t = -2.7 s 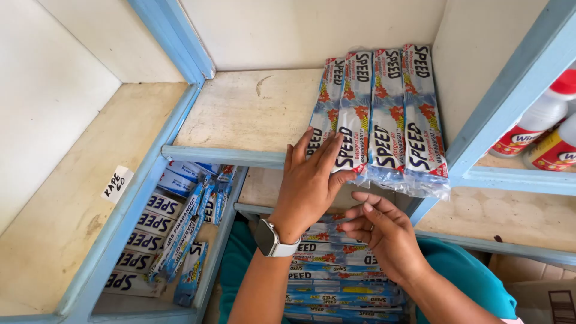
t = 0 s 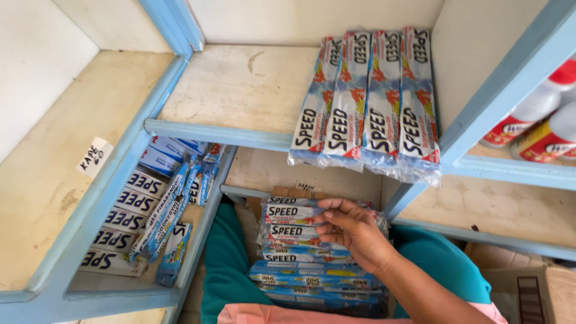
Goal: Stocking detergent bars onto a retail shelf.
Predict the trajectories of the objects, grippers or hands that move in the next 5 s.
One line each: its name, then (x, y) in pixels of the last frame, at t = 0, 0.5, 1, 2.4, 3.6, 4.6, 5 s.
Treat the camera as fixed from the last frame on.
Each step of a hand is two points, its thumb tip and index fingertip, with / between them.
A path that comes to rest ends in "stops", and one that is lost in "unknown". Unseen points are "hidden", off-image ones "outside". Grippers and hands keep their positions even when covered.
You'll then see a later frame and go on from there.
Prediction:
Speed detergent bar: hidden hidden hidden (307, 259) (297, 223) (317, 110) (323, 100)
right hand: (332, 213)/(322, 207) (334, 209)/(324, 203) (341, 207)/(330, 202) (358, 199)/(349, 192) (312, 238)/(305, 225) (331, 208)/(326, 174) (333, 203)/(324, 184)

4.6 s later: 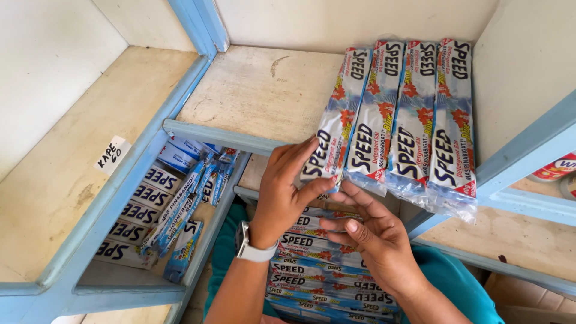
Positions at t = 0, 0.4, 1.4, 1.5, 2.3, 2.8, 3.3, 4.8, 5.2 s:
Speed detergent bar: (339, 117) (346, 106) (342, 101) stops
Speed detergent bar: hidden hidden (345, 275) (344, 275) (341, 273) (344, 273) (341, 276) (379, 237) (416, 238)
left hand: (333, 184)/(315, 140) (348, 169)/(327, 126) (295, 272)/(272, 245) (295, 271)/(273, 245) (292, 268)/(272, 245) (297, 271)/(279, 257) (305, 279)/(298, 263) (360, 293)/(344, 237) outside/(367, 321)
right hand: (350, 222)/(346, 185) (351, 215)/(343, 193) (357, 218)/(349, 207) (356, 218)/(347, 207) (348, 221)/(340, 210) (349, 222)/(340, 211) (346, 222)/(338, 212) (396, 286)/(354, 229) (448, 252)/(386, 208)

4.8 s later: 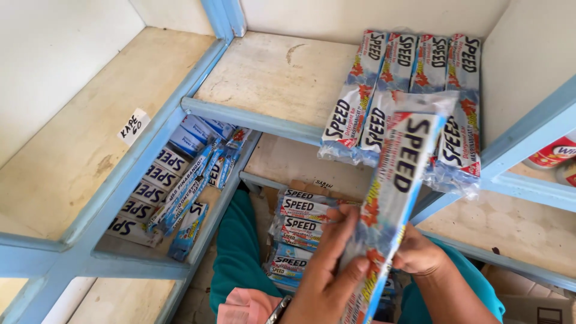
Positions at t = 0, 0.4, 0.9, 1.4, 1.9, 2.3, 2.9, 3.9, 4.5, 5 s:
Speed detergent bar: (383, 221) (421, 221) (462, 186) (464, 129) (469, 100) stops
Speed detergent bar: hidden hidden hidden hidden hidden hidden (339, 238) (326, 256) (297, 234) (362, 195)
left hand: (365, 264)/(352, 214) (368, 306)/(371, 289) (427, 299)/(438, 278) (439, 217)/(449, 200) (446, 172)/(454, 157) (405, 194)/(420, 177) (298, 237)/(289, 222) (285, 281)/(279, 255) (282, 281)/(255, 266) unknown
right hand: (398, 262)/(358, 213) (447, 233)/(390, 193) (486, 208)/(423, 179) (471, 199)/(424, 174) (428, 192)/(396, 170) (432, 189)/(413, 182) (406, 186)/(393, 188) (395, 189)/(385, 186) (301, 270)/(293, 256) (388, 210)/(353, 201)

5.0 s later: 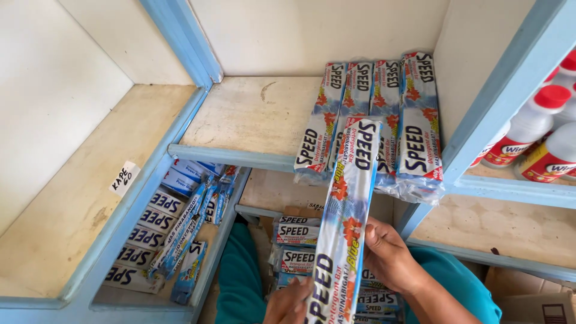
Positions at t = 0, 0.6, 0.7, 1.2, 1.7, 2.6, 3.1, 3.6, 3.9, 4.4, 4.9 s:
Speed detergent bar: (345, 216) (383, 145) (386, 136) (395, 112) (386, 114) stops
Speed detergent bar: hidden hidden hidden hidden hidden (344, 272) (313, 283) (311, 225) (333, 225) (343, 180) (354, 125)
right hand: (370, 228)/(339, 223) (404, 211)/(373, 195) (405, 209)/(379, 195) (404, 201)/(380, 200) (408, 200)/(383, 183) (374, 207)/(367, 204) (360, 217)/(351, 216) (315, 271)/(305, 259) (351, 243)/(332, 235) (374, 226)/(354, 192) (377, 211)/(369, 193)

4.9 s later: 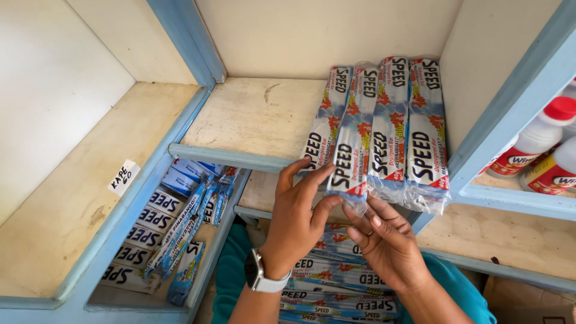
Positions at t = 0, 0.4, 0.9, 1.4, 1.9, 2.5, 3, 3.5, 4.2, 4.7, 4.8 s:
Speed detergent bar: (356, 131) (360, 118) stops
Speed detergent bar: hidden hidden hidden (342, 302) (333, 293) (289, 262) (303, 280) (316, 234) (324, 129) (333, 111) (334, 113)
left hand: (339, 198)/(333, 166) (349, 179)/(340, 149) (349, 211)/(333, 181) (338, 312)/(338, 295) (332, 295)/(328, 289) (271, 275)/(272, 271) (311, 318)/(303, 304) (287, 321)/(283, 315) (331, 192)/(311, 166) (359, 179)/(333, 139) (360, 180)/(332, 138)
right hand: (377, 219)/(369, 199) (379, 213)/(367, 192) (399, 205)/(383, 200) (394, 207)/(381, 203) (389, 210)/(377, 205) (301, 280)/(310, 251) (298, 273)/(297, 258) (314, 200)/(294, 202) (351, 197)/(331, 191) (349, 212)/(336, 209) (350, 214)/(338, 210)

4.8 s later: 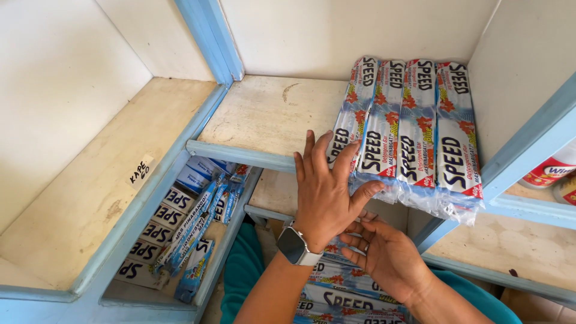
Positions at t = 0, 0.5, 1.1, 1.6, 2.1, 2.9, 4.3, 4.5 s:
Speed detergent bar: hidden hidden (347, 312) (346, 314) (343, 310) (346, 278) (442, 185) (451, 178)
left hand: (382, 187)/(354, 142) (384, 202)/(375, 176) outside/(343, 303) outside/(343, 301) outside/(340, 298) (316, 293)/(302, 276) (439, 314)/(422, 250) (458, 298)/(440, 238)
right hand: (367, 221)/(354, 216) (400, 203)/(380, 200) (406, 203)/(394, 201) (381, 208)/(371, 204) (379, 209)/(368, 205) (363, 265)/(341, 238) (442, 264)/(399, 242) (483, 246)/(426, 227)

